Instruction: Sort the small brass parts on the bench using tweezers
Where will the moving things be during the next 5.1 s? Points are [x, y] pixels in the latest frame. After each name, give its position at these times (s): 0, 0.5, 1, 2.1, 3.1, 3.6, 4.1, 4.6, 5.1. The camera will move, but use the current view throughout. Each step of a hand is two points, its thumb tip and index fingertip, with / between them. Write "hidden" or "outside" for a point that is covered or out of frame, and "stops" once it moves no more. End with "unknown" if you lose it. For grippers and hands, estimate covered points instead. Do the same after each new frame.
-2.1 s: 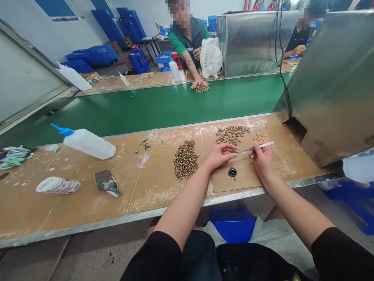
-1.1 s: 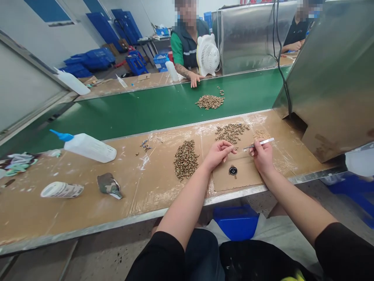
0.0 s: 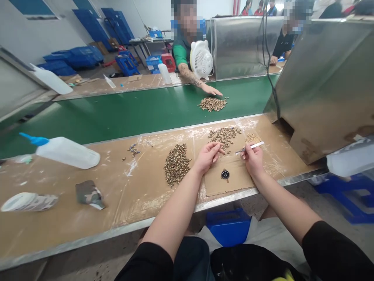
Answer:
metal tweezers: [250, 148] [250, 147] [250, 147] [250, 147] [250, 148] [222, 158] [212, 163] [213, 162] [216, 160]
left hand: [222, 145]/[222, 146] [225, 147]/[226, 148] [228, 150]/[228, 151] [227, 152]/[229, 150] [227, 151]/[226, 146] [209, 138]/[206, 137] [204, 137]/[205, 137] [201, 136]/[205, 138] [200, 136]/[206, 140]
right hand: [246, 143]/[246, 150] [246, 143]/[246, 149] [246, 143]/[247, 149] [246, 144]/[246, 150] [246, 145]/[246, 151] [212, 162]/[214, 162] [203, 169]/[206, 171] [204, 168]/[207, 169] [208, 163]/[210, 166]

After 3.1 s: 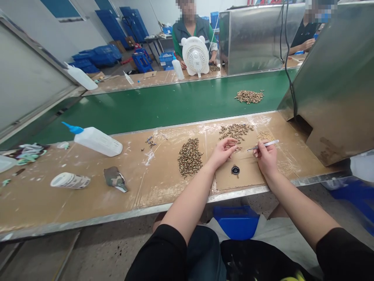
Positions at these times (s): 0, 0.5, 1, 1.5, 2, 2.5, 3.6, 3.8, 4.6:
metal tweezers: [263, 145] [233, 153] [224, 157] [224, 157] [227, 155] [228, 155] [255, 142] [257, 140] [254, 143]
left hand: [239, 147]/[237, 142] [221, 133]/[218, 132] [216, 131]/[217, 132] [214, 130]/[218, 133] [212, 130]/[218, 134] [210, 130]/[217, 134] [234, 139]/[228, 148] [234, 142]/[226, 147] [235, 141]/[231, 150]
right hand: [259, 141]/[258, 147] [223, 156]/[225, 157] [214, 163]/[217, 165] [215, 162]/[218, 163] [219, 157]/[221, 160] [220, 159]/[222, 161] [243, 141]/[241, 145] [247, 137]/[244, 140] [245, 143]/[244, 145]

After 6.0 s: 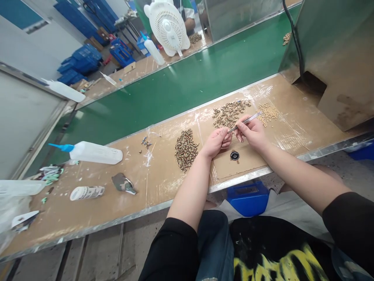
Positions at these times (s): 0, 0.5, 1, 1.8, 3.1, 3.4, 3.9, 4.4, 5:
metal tweezers: [245, 122] [245, 122] [246, 122] [251, 126] [251, 124] [250, 124] [249, 132] [248, 139] [244, 142]
left hand: [228, 127]/[224, 139] [229, 128]/[225, 140] [231, 127]/[227, 139] [228, 125]/[227, 137] [226, 123]/[222, 134] [232, 127]/[225, 136] [233, 125]/[232, 128] [230, 125]/[237, 123] [225, 126]/[230, 131]
right hand: [238, 124]/[238, 126] [238, 124]/[238, 127] [239, 123]/[240, 127] [241, 130]/[242, 130] [240, 125]/[242, 128] [243, 126]/[246, 131] unknown

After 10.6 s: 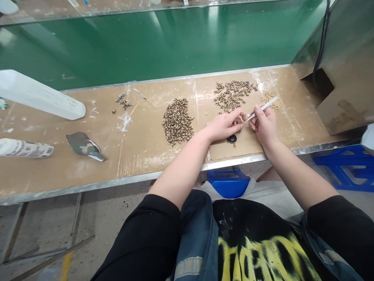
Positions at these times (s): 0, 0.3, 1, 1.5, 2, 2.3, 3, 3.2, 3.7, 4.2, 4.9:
metal tweezers: [261, 110] [260, 110] [260, 109] [260, 108] [261, 110] [264, 110] [268, 109] [269, 109] [269, 106] [271, 108] [264, 107]
left hand: [242, 126]/[245, 123] [241, 127]/[245, 123] [241, 127]/[244, 124] [241, 127]/[243, 125] [242, 126]/[244, 120] [244, 121]/[240, 121] [244, 116]/[239, 117] [244, 114]/[238, 116] [227, 101]/[224, 106] [241, 108]/[239, 110] [205, 113]/[200, 117]
right hand: [256, 105]/[256, 113] [256, 105]/[256, 113] [254, 105]/[254, 114] [253, 106]/[253, 114] [256, 105]/[252, 114] [260, 105]/[252, 114] [265, 105]/[257, 112] [266, 104]/[258, 112] [266, 101]/[257, 110] [268, 100]/[257, 111] [259, 102]/[251, 112]

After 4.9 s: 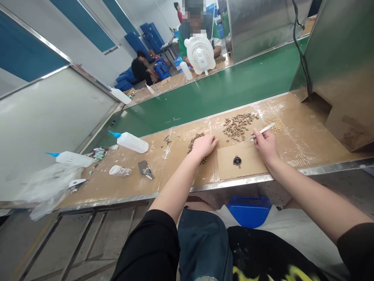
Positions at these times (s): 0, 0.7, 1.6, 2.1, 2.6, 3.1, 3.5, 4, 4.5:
metal tweezers: [261, 132] [265, 167] [266, 181] [267, 190] [270, 193] [270, 193] [263, 175] [257, 148] [248, 151]
small brass part: hidden [233, 182] [236, 193] [238, 190] [238, 188] [238, 188] [239, 184] [205, 161] hidden
left hand: [217, 141]/[214, 144] [226, 177]/[226, 191] [231, 189]/[236, 198] [234, 187]/[240, 192] [235, 189]/[242, 185] [235, 189]/[240, 185] [237, 186]/[243, 179] [207, 163]/[206, 159] [207, 162]/[207, 162]
right hand: [254, 129]/[252, 136] [256, 171]/[250, 171] unknown

